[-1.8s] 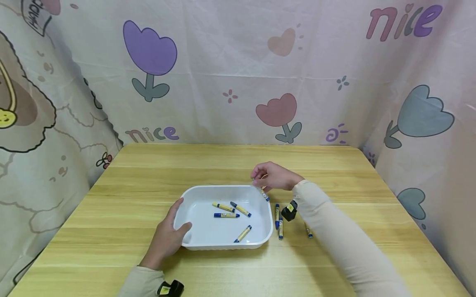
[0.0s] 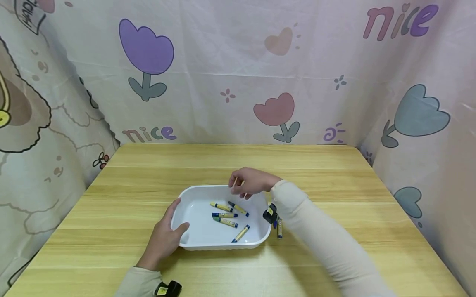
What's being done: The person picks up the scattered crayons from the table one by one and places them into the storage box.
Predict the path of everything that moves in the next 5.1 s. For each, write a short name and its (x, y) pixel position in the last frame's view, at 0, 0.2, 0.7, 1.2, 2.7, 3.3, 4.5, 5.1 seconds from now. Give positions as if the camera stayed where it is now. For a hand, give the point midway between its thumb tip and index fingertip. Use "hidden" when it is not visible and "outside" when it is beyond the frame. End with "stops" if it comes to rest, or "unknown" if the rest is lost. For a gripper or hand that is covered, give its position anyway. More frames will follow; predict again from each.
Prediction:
gray crayon with yellow wrapper: (280, 228) (280, 228) (280, 228) (280, 228) (283, 228) (284, 209) (253, 195) (238, 200)
right hand: (226, 192) (236, 186) (262, 189) (273, 210) (278, 219) (272, 200) (243, 184) (221, 191)

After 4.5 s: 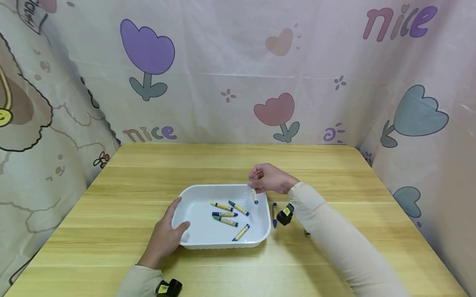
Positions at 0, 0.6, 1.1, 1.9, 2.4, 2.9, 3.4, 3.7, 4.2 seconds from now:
gray crayon with yellow wrapper: (254, 194) (238, 199) (224, 214) (224, 233) stops
right hand: (244, 183) (222, 190) (211, 214) (215, 202) (235, 185) (265, 189) (270, 206) stops

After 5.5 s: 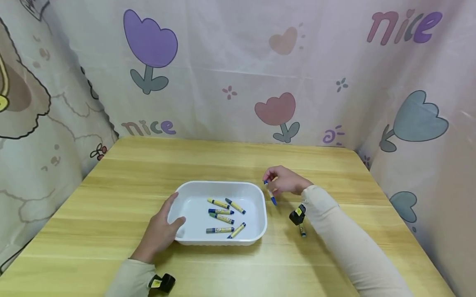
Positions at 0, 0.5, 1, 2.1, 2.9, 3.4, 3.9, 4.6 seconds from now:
blue crayon with yellow wrapper: (271, 193) (267, 190) (264, 185) (226, 193) (207, 212) stops
right hand: (261, 187) (258, 182) (253, 178) (214, 188) (213, 188) (247, 181) (283, 192) (294, 214)

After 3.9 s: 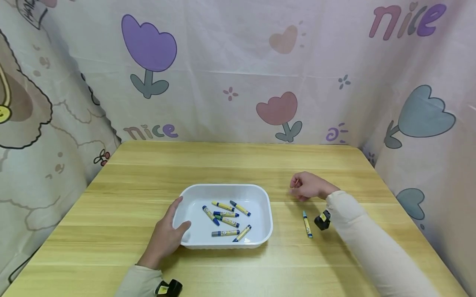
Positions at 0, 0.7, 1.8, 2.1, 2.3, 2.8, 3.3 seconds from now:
light blue crayon with yellow wrapper: (307, 224) (307, 225) (284, 194) (273, 189) (263, 186) (240, 196) (219, 205)
right hand: (287, 193) (298, 214) (275, 183) (263, 179) (254, 177) (228, 185) (208, 195)

